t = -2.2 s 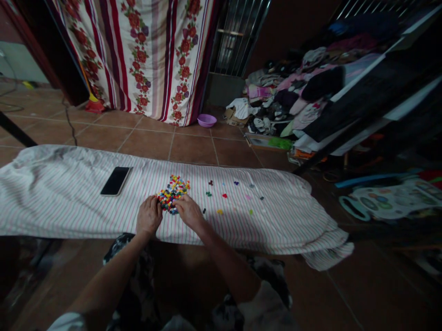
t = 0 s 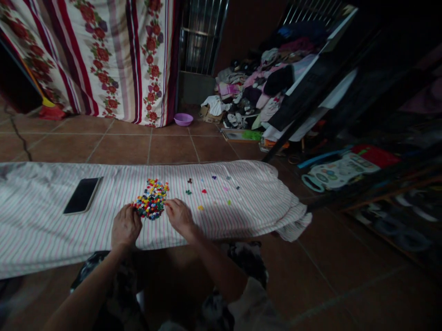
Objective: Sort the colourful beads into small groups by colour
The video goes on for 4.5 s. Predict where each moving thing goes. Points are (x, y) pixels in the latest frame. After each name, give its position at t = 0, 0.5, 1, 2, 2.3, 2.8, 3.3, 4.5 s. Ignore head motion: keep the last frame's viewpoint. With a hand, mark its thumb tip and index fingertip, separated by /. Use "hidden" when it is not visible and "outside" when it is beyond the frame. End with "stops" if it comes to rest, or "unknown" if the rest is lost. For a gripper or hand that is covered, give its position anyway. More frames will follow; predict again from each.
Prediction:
orange bead: (164, 203) (224, 198) (249, 199) stops
right hand: (167, 206)/(163, 204) (226, 200)/(221, 197) (251, 201)/(247, 199) (250, 199)/(246, 196) (249, 199)/(246, 197) (249, 199)/(246, 196) (251, 201)/(248, 196) (251, 207)/(247, 202)

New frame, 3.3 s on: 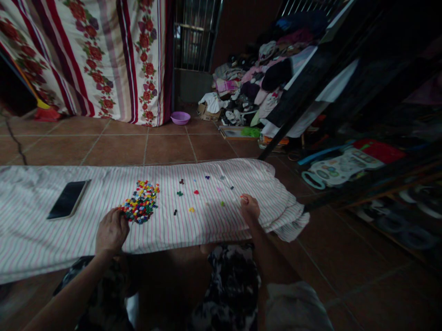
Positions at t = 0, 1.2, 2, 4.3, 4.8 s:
right hand: (245, 201)/(243, 196) (245, 207)/(242, 202) (204, 221)/(197, 216) (246, 197)/(245, 200) (247, 195)/(246, 198)

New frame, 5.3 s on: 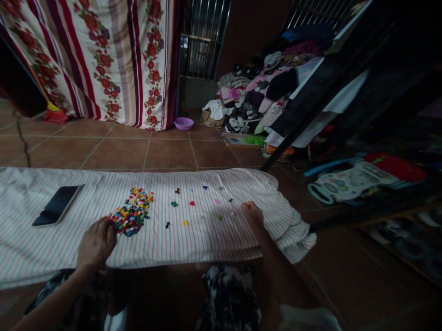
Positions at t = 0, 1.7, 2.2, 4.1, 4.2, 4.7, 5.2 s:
orange bead: (242, 206) (238, 201) stops
right hand: (246, 205)/(244, 209) (239, 201)/(237, 199) (244, 203)/(238, 199) unknown

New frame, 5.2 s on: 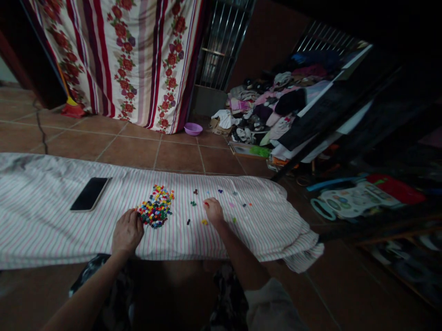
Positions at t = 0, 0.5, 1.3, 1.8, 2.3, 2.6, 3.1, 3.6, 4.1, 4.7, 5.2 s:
pink bead: hidden hidden (204, 202) (206, 201) (214, 199) (230, 202) (223, 203) (224, 202) (237, 200) (241, 204) (233, 203)
right hand: (206, 205)/(203, 205) (205, 204)/(202, 205) (205, 205)/(201, 203) (208, 205)/(203, 203) (216, 202)/(212, 199) (231, 205)/(228, 202) (225, 204)/(222, 205) (225, 203)/(222, 203) (240, 203)/(234, 201) (243, 207)/(240, 206) (236, 206)/(232, 206)

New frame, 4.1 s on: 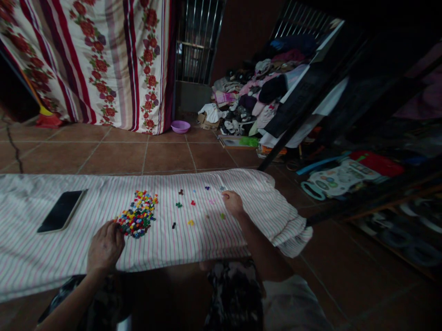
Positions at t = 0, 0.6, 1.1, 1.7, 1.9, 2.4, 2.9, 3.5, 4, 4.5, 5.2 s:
pink bead: (224, 195) (229, 198) (221, 199) (228, 193) (238, 193) (231, 196) (233, 197) (228, 198) (224, 200) (213, 200) (210, 202)
right hand: (227, 198)/(222, 196) (231, 201)/(228, 200) (224, 201)/(220, 201) (229, 198)/(224, 195) (240, 196)/(235, 194) (234, 199)/(230, 199) (236, 201)/(231, 199) (232, 201)/(226, 198) (226, 203)/(220, 201) (218, 203)/(212, 199) (210, 203)/(207, 202)

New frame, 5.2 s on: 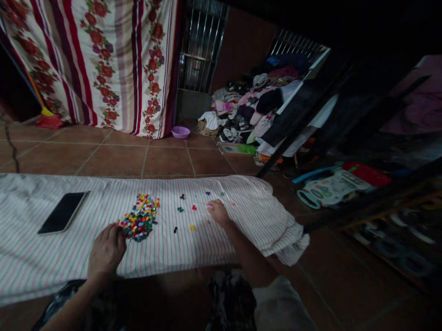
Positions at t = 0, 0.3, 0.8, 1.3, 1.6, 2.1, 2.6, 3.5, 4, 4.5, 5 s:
grey-blue bead: hidden hidden hidden hidden hidden hidden hidden (157, 209) (200, 194) (195, 192) (194, 189)
right hand: (211, 208)/(207, 207) (210, 208)/(207, 207) (211, 209)/(208, 206) (208, 217)/(203, 214) (190, 246)/(184, 244) (179, 245)/(173, 241) (151, 228)/(145, 226) (161, 214)/(155, 212) (202, 197)/(198, 195) (197, 195)/(193, 195) (195, 191)/(190, 191)

